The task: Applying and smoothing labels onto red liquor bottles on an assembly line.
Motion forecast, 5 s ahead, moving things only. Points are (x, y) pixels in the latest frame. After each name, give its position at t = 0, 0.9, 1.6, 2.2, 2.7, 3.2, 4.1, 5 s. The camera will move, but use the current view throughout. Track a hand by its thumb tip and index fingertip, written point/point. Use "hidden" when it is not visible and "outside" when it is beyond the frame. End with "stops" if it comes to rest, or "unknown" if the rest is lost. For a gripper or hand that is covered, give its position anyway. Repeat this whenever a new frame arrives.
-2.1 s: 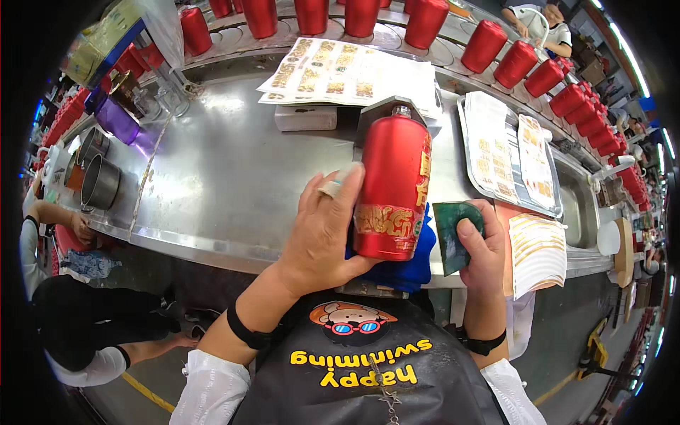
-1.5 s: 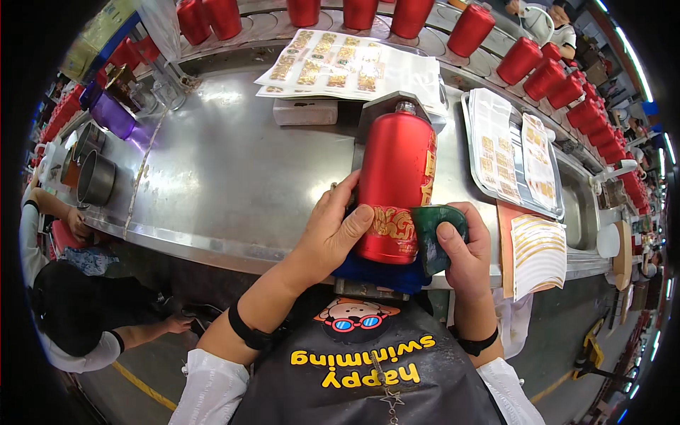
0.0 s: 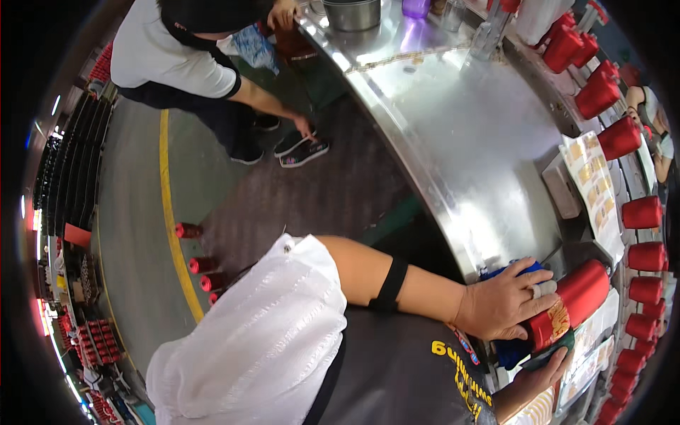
green rubber squeegee: (555, 350) (555, 350) (554, 329) (545, 333) (547, 335) hidden hidden hidden
left hand: (517, 342)/(555, 295) (517, 336)/(554, 294) (512, 318)/(546, 283) (519, 329)/(566, 284) (525, 328)/(568, 287) (528, 336)/(574, 295) (520, 325)/(558, 282) (519, 323)/(556, 280)
right hand: (558, 356)/(570, 349) (551, 346)/(563, 338) (544, 338)/(552, 328) (539, 340)/(551, 329) (537, 344)/(548, 334) (535, 342)/(551, 341) (542, 339)/(551, 343) (544, 336)/(550, 340)

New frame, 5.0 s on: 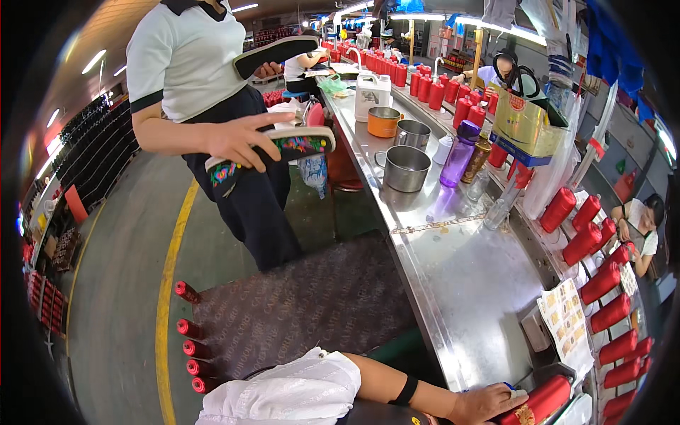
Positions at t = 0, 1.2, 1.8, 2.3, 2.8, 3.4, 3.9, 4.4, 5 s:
red liquor bottle with gold labels: (540, 403) (538, 409) (531, 400) (529, 400) (532, 401) (531, 398) (537, 395) (544, 394) (529, 388)
left hand: outside/(526, 397) outside/(527, 397) outside/(535, 388) outside/(530, 384) (486, 424)/(535, 387) outside/(514, 392) outside/(534, 388) outside/(539, 393) (485, 422)/(526, 378)
right hand: outside outside outside outside outside outside outside outside outside/(526, 422)

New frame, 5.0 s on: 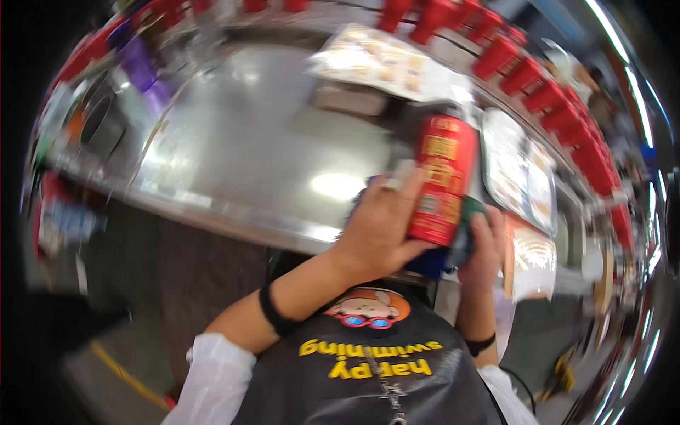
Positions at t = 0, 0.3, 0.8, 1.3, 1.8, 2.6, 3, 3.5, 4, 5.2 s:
green rubber squeegee: (465, 228) (462, 243) (475, 221) (466, 222) (456, 224) (460, 226) (475, 217) (453, 226) (443, 237) (484, 226)
left hand: (428, 246)/(425, 171) (417, 254)/(408, 173) (415, 248)/(417, 177) (410, 244)/(429, 196) (410, 244)/(428, 195) (410, 253)/(431, 203) (416, 248)/(459, 212) (405, 244)/(404, 165) (405, 240)/(403, 163) (443, 208)/(421, 152)
right hand: (475, 216)/(475, 207) (473, 229)/(474, 223) (469, 233)/(482, 209) (458, 245)/(469, 211) (443, 243)/(445, 212) (470, 216)/(474, 200) (476, 214)/(481, 205) (456, 233)/(461, 218) (449, 239)/(452, 223) (480, 230)/(488, 216)

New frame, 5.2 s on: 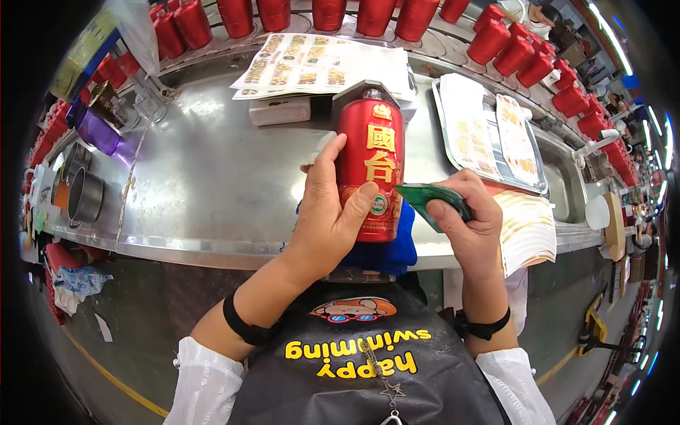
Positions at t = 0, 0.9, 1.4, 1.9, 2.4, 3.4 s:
green rubber squeegee: (430, 202) (386, 224) (433, 216) (387, 256) (401, 255) (410, 226)
left hand: (377, 196)/(344, 144) (353, 185)/(341, 140) (374, 248)/(379, 190) (356, 237)/(333, 166) (358, 250)/(363, 208) (348, 224)/(343, 189)
right hand: (426, 208)/(432, 190) (402, 241)/(397, 223) (430, 218)/(436, 203) (402, 267)/(400, 247) (400, 271)/(403, 252) (412, 215)/(412, 211)

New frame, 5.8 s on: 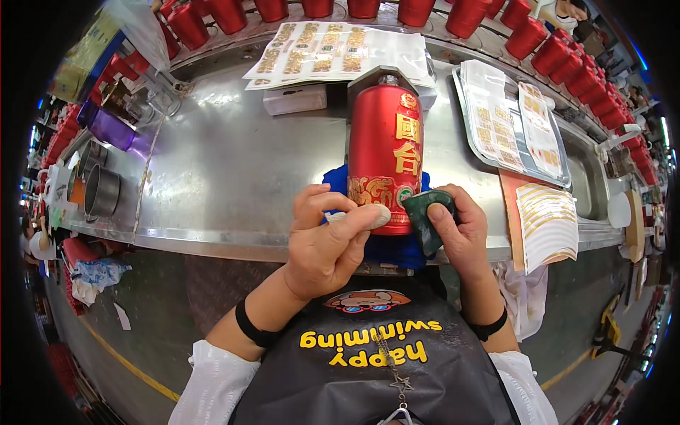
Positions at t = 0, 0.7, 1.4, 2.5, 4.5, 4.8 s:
left hand: (361, 230)/(376, 214) (358, 204)/(360, 188) (372, 207)/(358, 197) (376, 206)/(362, 193) (363, 234)/(379, 225) (347, 232)/(358, 221)

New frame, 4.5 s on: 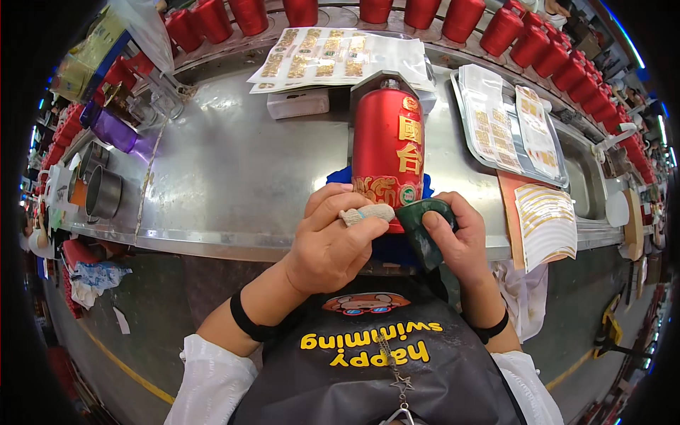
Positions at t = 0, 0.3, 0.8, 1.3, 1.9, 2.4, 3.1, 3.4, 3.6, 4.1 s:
left hand: (367, 233)/(382, 224) (351, 232)/(362, 220) (353, 234)/(370, 221) (354, 227)/(366, 209) (378, 204)/(362, 194) (378, 206)/(370, 191) (376, 208)/(371, 193) (367, 215)/(374, 208) (367, 218)/(384, 210) (365, 231)/(383, 212)

